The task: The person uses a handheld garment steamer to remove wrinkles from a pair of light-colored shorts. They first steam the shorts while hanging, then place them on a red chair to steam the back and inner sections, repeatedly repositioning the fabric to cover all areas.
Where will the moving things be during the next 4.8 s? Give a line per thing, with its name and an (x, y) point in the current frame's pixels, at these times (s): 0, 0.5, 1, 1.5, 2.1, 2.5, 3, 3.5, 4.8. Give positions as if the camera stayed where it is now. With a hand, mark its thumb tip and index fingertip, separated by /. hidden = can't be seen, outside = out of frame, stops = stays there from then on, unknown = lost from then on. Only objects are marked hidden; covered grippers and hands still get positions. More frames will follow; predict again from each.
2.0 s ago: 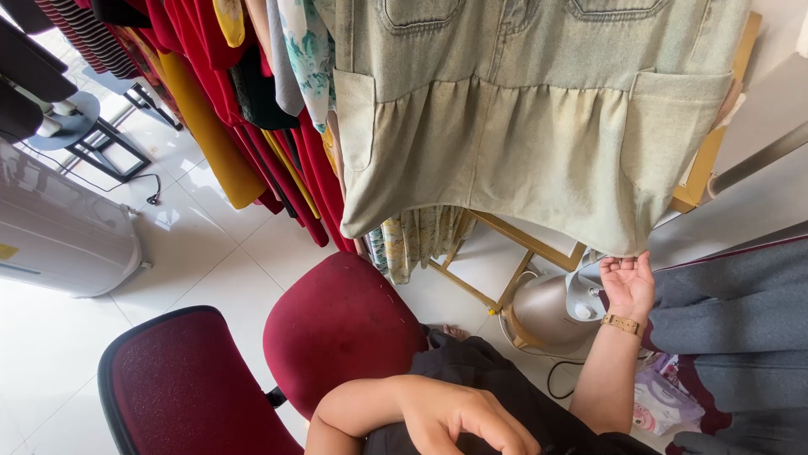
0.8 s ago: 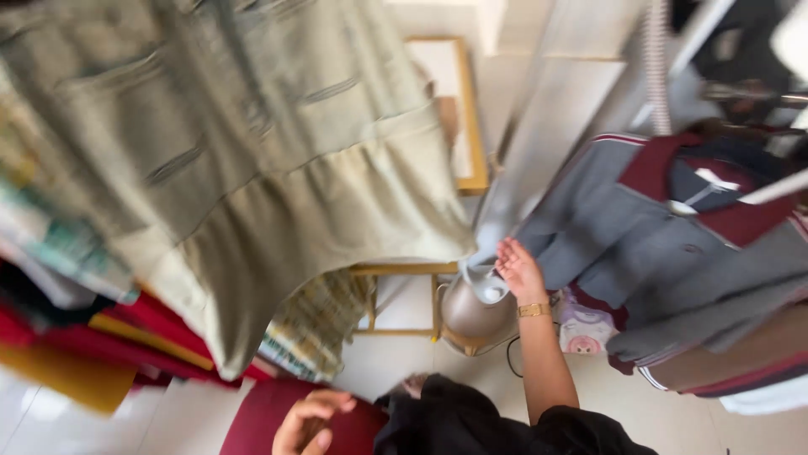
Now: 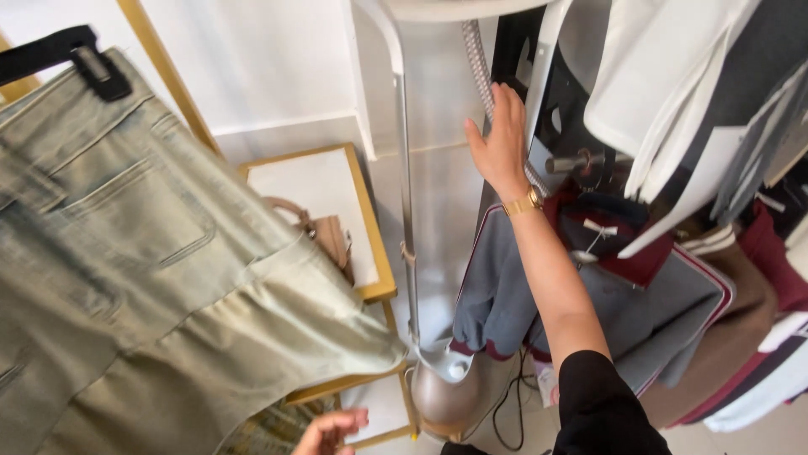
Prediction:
white handheld garment steamer head: hidden outside outside outside outside (422, 35) (437, 105) (451, 131) (363, 317)
gray sweater with maroon collar: (612, 297) (612, 297) (612, 297) (612, 297) (612, 297) (612, 297) (612, 297) (612, 297) (562, 318)
left hand: (353, 453)/(351, 421) (427, 56)/(374, 39) (414, 43)/(410, 61) (417, 54)/(411, 62) (419, 50)/(415, 54) (422, 50)/(410, 74) (455, 144)/(419, 109) (498, 156)/(451, 148) (420, 322)/(404, 302)
right hand: (469, 120)/(496, 84) (458, 22)/(478, 2) outside outside outside (441, 88)/(451, 71) (480, 184)/(490, 168) (495, 213)/(509, 195) (521, 271)/(544, 269)

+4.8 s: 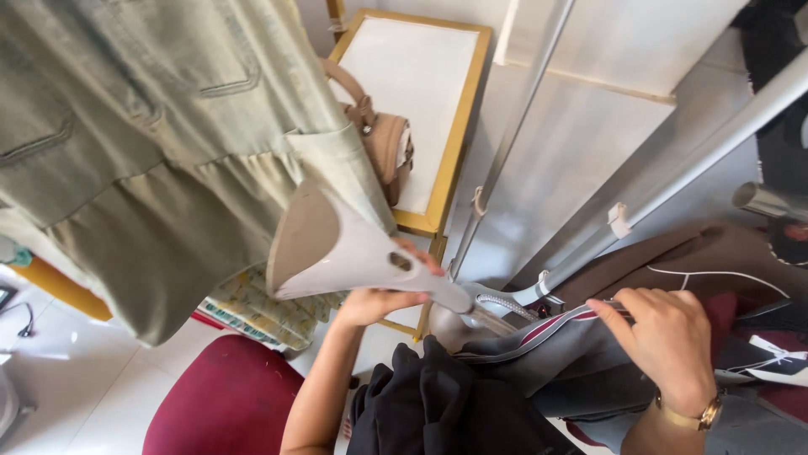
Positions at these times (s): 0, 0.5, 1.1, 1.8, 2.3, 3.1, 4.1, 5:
white handheld garment steamer head: (366, 258) outside outside (164, 344) (252, 301) outside (51, 219) (80, 290)
light-colored denim shorts: (170, 139) (170, 139) (170, 139) (170, 139) (170, 139) (172, 180) (205, 176) (246, 175)
gray sweater with maroon collar: (606, 373) (560, 380) (423, 436) outside stops
left hand: (427, 295)/(422, 264) outside/(19, 442) outside (185, 423)/(214, 366) (8, 291)/outside (53, 275)/(49, 282) (84, 275)/(60, 275) (151, 344)/(148, 334)
right hand: (592, 301)/(625, 316) (612, 246)/(632, 273) (399, 291)/(398, 285) (175, 419)/(183, 400) (247, 376)/(250, 353) outside/(13, 234) (71, 285)/(94, 268) (97, 345)/(121, 323)

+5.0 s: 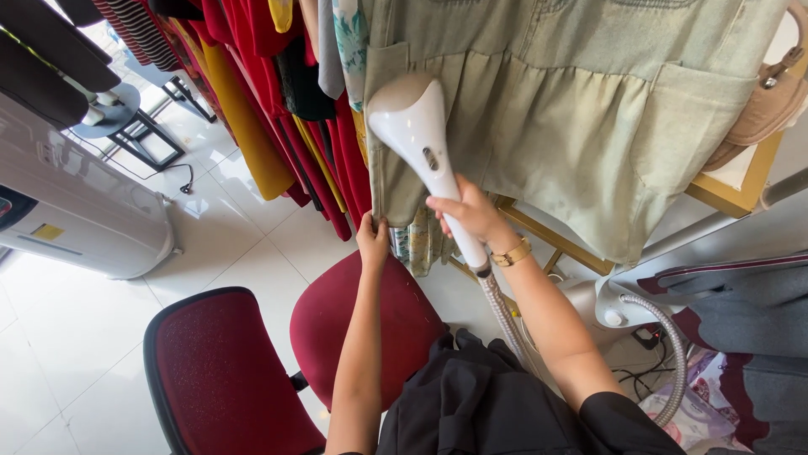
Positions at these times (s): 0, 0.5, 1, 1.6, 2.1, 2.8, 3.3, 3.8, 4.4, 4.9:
white handheld garment steamer head: (424, 152) (411, 168) (414, 194) (426, 223) (423, 203) (422, 145) (423, 179) (486, 235) (463, 142) (455, 135)
light-colored denim shorts: (543, 95) (535, 99) (537, 99) (535, 101) (543, 103) (544, 103) (546, 104) (549, 107) (531, 111) (533, 106)
left hand: (381, 222)/(379, 213) (377, 225)/(375, 216) (382, 223)/(375, 219) (375, 226)/(374, 221) (380, 236)/(380, 231) (390, 238)/(390, 236) (392, 235)/(390, 233) (392, 167)/(369, 150) (354, 149)/(356, 147) (350, 147)/(352, 147)
right hand: (427, 201)/(434, 191) (413, 211)/(423, 203) (417, 232)/(425, 223) (431, 257)/(439, 250) (427, 242)/(434, 231) (420, 190)/(431, 183) (423, 218)/(432, 210) (486, 268)/(490, 263) (459, 191)/(464, 184) (452, 182)/(463, 173)

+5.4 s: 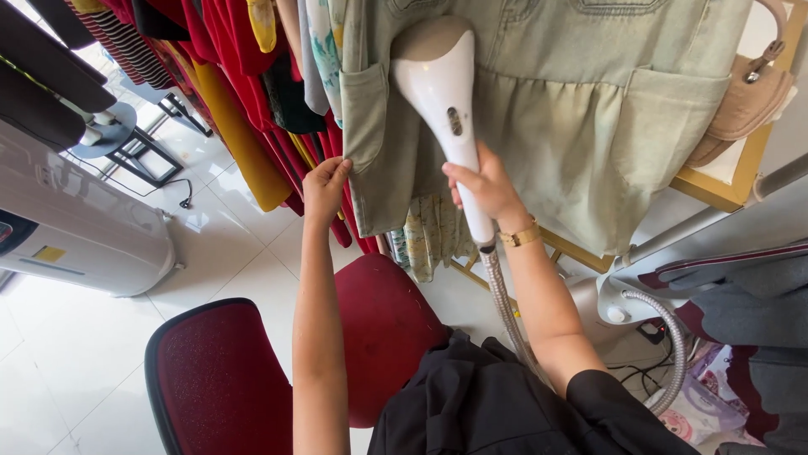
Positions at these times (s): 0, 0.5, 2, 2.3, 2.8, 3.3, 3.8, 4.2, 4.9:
white handheld garment steamer head: (448, 114) (468, 94) (476, 89) (518, 133) (570, 5) outside (529, 21) (488, 96) (439, 169)
light-colored denim shorts: (524, 104) (525, 100) (532, 96) (522, 99) (484, 75) (479, 70) (472, 77) (480, 78) (490, 98)
left hand: (347, 162)/(352, 161) (348, 165)/(352, 164) (355, 172)/(359, 169) (345, 170)/(349, 167) (339, 168)/(345, 169) (331, 157)/(337, 159) (322, 157)/(330, 160) (323, 156)/(332, 155) (332, 223)/(328, 216)
right hand: (446, 162)/(454, 154) (463, 145)/(465, 140) (470, 144)/(469, 140) (501, 185)/(508, 181) (538, 65)/(550, 63) (530, 51)/(537, 47) (505, 78)/(508, 76) (478, 143)/(480, 138) (447, 210)/(444, 207)

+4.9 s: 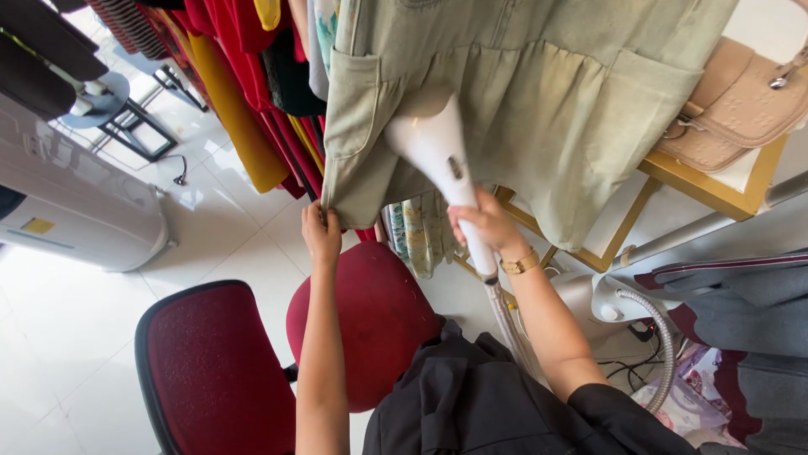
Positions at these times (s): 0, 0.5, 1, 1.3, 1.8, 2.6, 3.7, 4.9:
white handheld garment steamer head: (443, 162) (405, 207) (435, 191) (390, 230) (384, 241) (442, 178) (450, 202) (507, 134)
light-colored denim shorts: (499, 88) (496, 93) (493, 105) (484, 112) (478, 116) (487, 110) (478, 108) (481, 98)
left hand: (328, 210)/(325, 204) (335, 231)/(330, 225) (308, 234)/(306, 222) (306, 244)/(306, 236) (309, 250)/(309, 238) (309, 265)/(317, 256) (300, 255)/(308, 243) (442, 210)/(440, 207)
right hand: (449, 205)/(445, 201) (416, 241)/(419, 234) (434, 232)/(436, 222) (403, 263)/(407, 251) (400, 273)/(405, 262) (440, 220)/(440, 220) (449, 237)/(453, 233) (496, 183)/(501, 179)

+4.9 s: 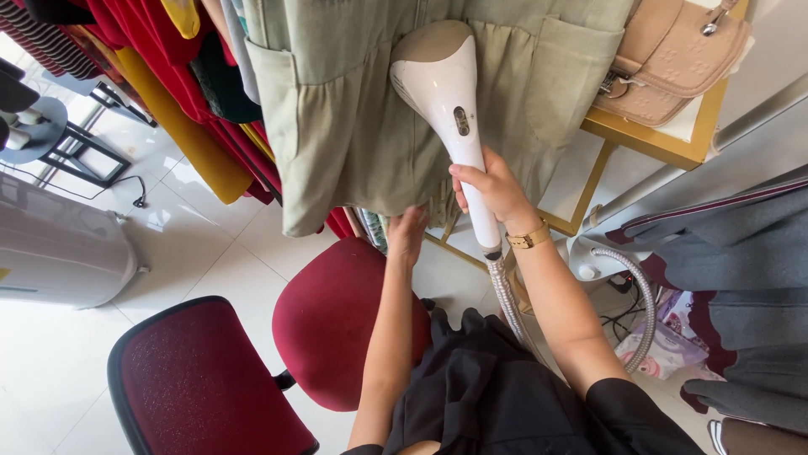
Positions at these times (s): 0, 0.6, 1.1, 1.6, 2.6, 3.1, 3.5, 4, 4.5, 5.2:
white handheld garment steamer head: (454, 116) (445, 169) (438, 189) (445, 161) (462, 122) (462, 204) (390, 224) (370, 227) (391, 135) (349, 154)
light-colored denim shorts: (423, 82) (435, 94) (431, 93) (437, 94) (446, 88) (453, 73) (457, 77) (452, 87) (460, 91) (450, 93)
left hand: (406, 200)/(404, 197) (435, 222)/(434, 221) (425, 220)/(421, 219) (431, 227)/(426, 226) (438, 225)/(433, 221) (371, 215)/(323, 220) (349, 222)/(349, 218) (358, 245)/(355, 248) (367, 263)/(362, 272) (331, 261)/(329, 256)
right hand: (450, 167)/(456, 162) (444, 212)/(450, 204) (442, 227)/(448, 221) (446, 203)/(451, 198) (455, 172)/(464, 167) (465, 240)/(469, 235) (411, 262)/(413, 251) (393, 263)/(394, 252) (397, 193)/(397, 187) (364, 206)/(368, 198)

